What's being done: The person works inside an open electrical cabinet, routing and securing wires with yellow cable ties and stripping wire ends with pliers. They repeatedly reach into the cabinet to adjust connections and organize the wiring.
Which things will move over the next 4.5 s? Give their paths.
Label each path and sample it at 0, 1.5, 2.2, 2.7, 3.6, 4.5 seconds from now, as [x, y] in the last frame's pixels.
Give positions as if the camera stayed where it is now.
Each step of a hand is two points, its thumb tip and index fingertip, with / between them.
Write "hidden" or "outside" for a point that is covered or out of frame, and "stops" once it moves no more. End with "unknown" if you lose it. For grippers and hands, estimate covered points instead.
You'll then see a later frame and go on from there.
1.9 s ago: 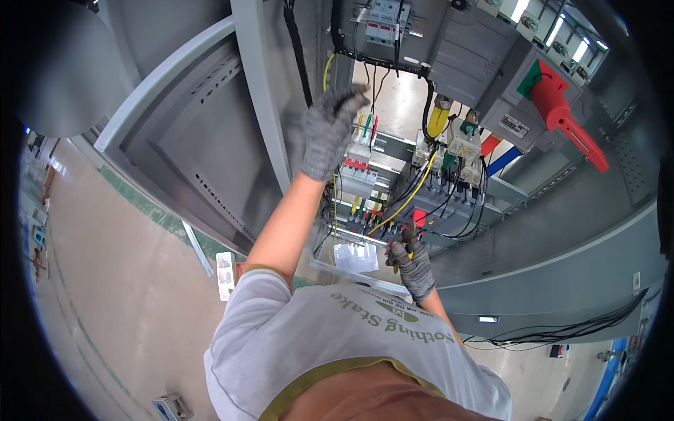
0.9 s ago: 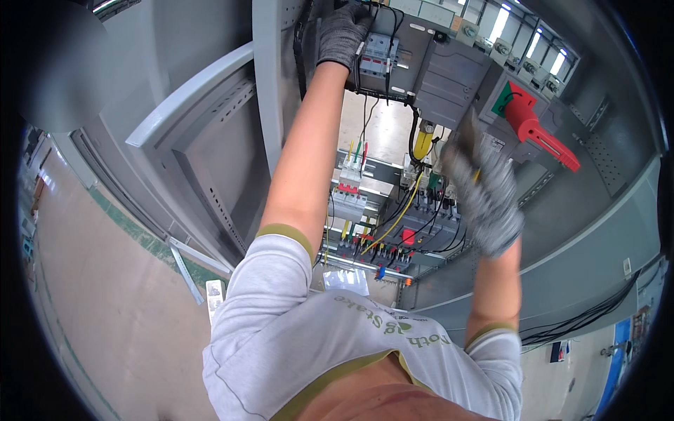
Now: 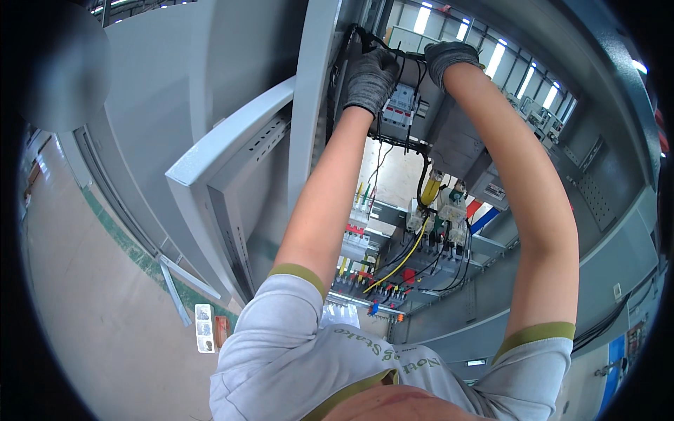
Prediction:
yellow-handled pliers: hidden [442, 186] [390, 172] [393, 190] [392, 220] [398, 217]
left hand: [394, 67]/[389, 58] [367, 156]/[363, 147] [350, 210]/[351, 208] [362, 206]/[362, 197] [378, 163]/[372, 155] [385, 166]/[388, 165]
right hand: [443, 64]/[440, 60] [425, 183]/[426, 179] [379, 174]/[376, 162] [375, 185]/[377, 177] [375, 180]/[381, 185] [375, 181]/[380, 173]

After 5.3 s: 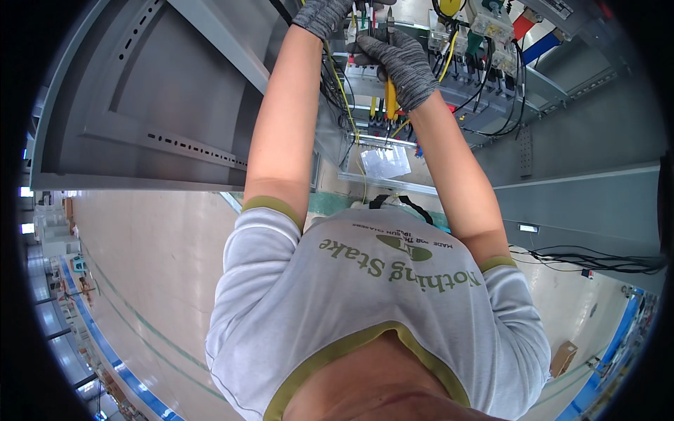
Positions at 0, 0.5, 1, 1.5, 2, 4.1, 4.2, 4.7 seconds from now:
yellow-handled pliers: [391, 74] [410, 111] [439, 118] [417, 60] [415, 53] [394, 58] [390, 60] [414, 78]
thin black wire: hidden [364, 34] [361, 25] [359, 39] [358, 26] outside outside outside
thin black wire: hidden hidden hidden hidden [346, 2] outside outside outside
thin black wire: hidden [347, 37] [341, 39] [341, 44] [340, 43] outside outside outside
left hand: outside [372, 8]/[374, 2] [371, 9]/[372, 3] [374, 6]/[375, 4] [373, 7]/[374, 3] [369, 9]/[370, 4] [366, 9]/[366, 3] outside
right hand: [362, 38]/[359, 41] [390, 80]/[384, 82] [429, 128]/[436, 116] [434, 69]/[433, 56] [433, 67]/[431, 49] [393, 69]/[408, 58] [389, 71]/[401, 62] [413, 88]/[416, 70]

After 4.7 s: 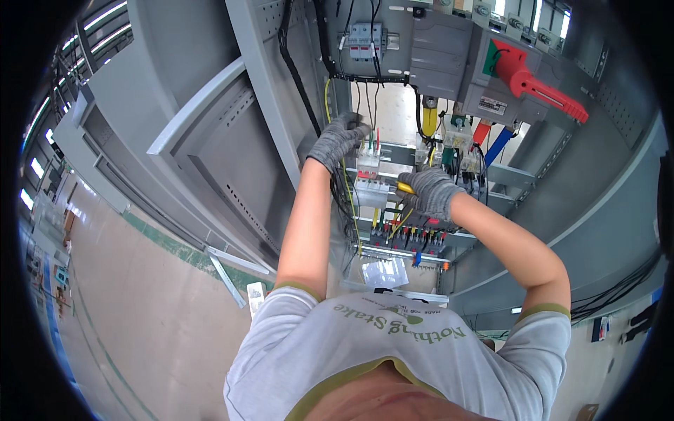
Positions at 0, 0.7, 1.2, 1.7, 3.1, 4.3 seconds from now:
yellow-handled pliers: [403, 187] [422, 62] hidden hidden hidden [407, 11]
black lead wire: [345, 32] [337, 38] [360, 41] [353, 45] hidden hidden
left hand: [365, 123]/[359, 119] [337, 55]/[333, 54] [348, 60]/[340, 55] [350, 72]/[340, 55] outside/[367, 4] outside
right hand: [402, 195]/[405, 182] [403, 74]/[402, 69] outside outside [368, 4]/[393, 5] [390, 7]/[398, 9]

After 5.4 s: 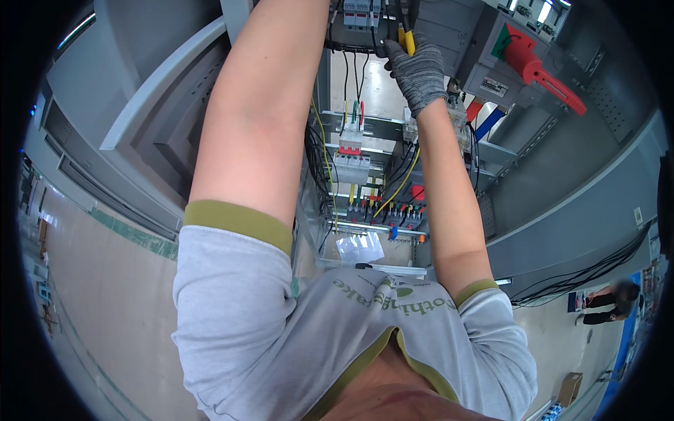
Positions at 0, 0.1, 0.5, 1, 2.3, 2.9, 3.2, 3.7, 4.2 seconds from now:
yellow-handled pliers: [405, 38] [401, 44] [401, 49] [403, 46] [426, 44] [425, 40] [427, 38] [425, 44] [426, 45]
black lead wire: [373, 23] [372, 24] [369, 20] [370, 12] [364, 37] [372, 14] [373, 14] [367, 20] [366, 17]
left hand: outside outside outside outside [383, 22]/[385, 11] [382, 22]/[387, 10] [382, 23]/[389, 8] [377, 22]/[385, 8] [379, 18]/[385, 4]
right hand: [383, 42]/[395, 42] [378, 48]/[386, 50] [374, 50]/[373, 53] [379, 51]/[379, 52] [428, 56]/[431, 41] [447, 58]/[442, 42] [444, 52]/[445, 41] [429, 60]/[424, 44] [443, 57]/[439, 41]

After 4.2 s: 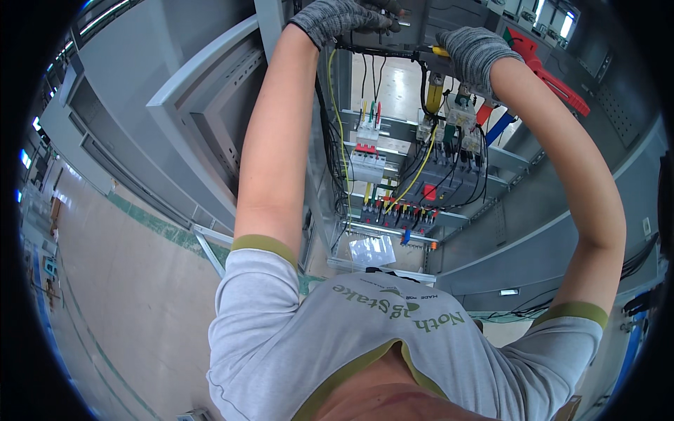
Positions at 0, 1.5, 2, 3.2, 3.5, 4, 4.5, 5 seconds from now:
yellow-handled pliers: [438, 51] [423, 53] [408, 45] [408, 231] [412, 272] [435, 293] [448, 260] [432, 227]
black lead wire: [383, 23] [400, 24] [400, 24] hidden hidden hidden hidden hidden
black lead wire: hidden [357, 30] [365, 19] [352, 5] [349, 2] [351, 12] stops
left hand: [393, 24]/[399, 12] [361, 22]/[347, 11] [370, 21]/[362, 6] [361, 7]/outside [350, 14]/outside [432, 187]/[439, 174] [444, 175]/[443, 174] [444, 174]/[446, 180]
right hand: [453, 61]/[450, 47] [438, 71]/[442, 62] [423, 59]/[426, 49] [401, 235]/[407, 225] [402, 271]/[409, 266] [426, 294]/[429, 287] [440, 260]/[433, 266] [425, 225]/[416, 229]

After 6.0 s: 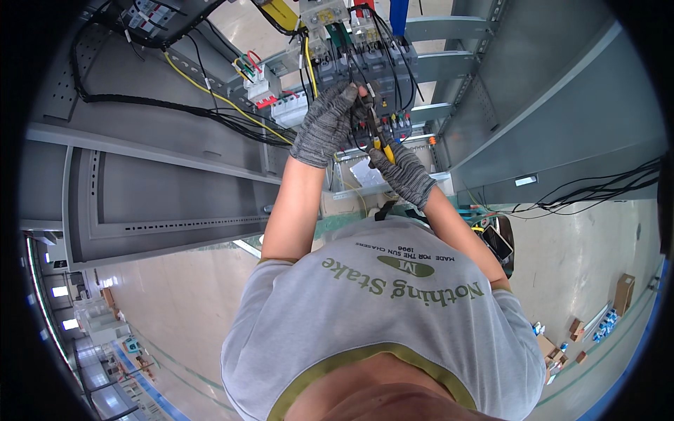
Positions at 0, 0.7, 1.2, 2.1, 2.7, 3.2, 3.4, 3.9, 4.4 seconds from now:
yellow-handled pliers: [382, 147] [381, 150] [381, 150] [378, 151] [400, 109] [385, 115] stops
black wire with white sleeve: [369, 89] [370, 89] [370, 90] [368, 91] [365, 94] [365, 96] [365, 97] [370, 92] [368, 103]
left hand: [350, 89]/[362, 92] [350, 89]/[361, 94] [349, 91]/[361, 95] [345, 91]/[358, 95] [359, 88]/[367, 88] [358, 88]/[367, 89] [358, 89]/[366, 90] [351, 78]/[354, 78] [371, 91]/[364, 77]
right hand: [370, 153]/[372, 148] [367, 153]/[371, 156] [365, 153]/[367, 155] [360, 157]/[361, 157] [376, 114]/[377, 112] [364, 116]/[365, 111] [365, 117]/[364, 112] [372, 108]/[372, 113] [369, 113]/[369, 116]

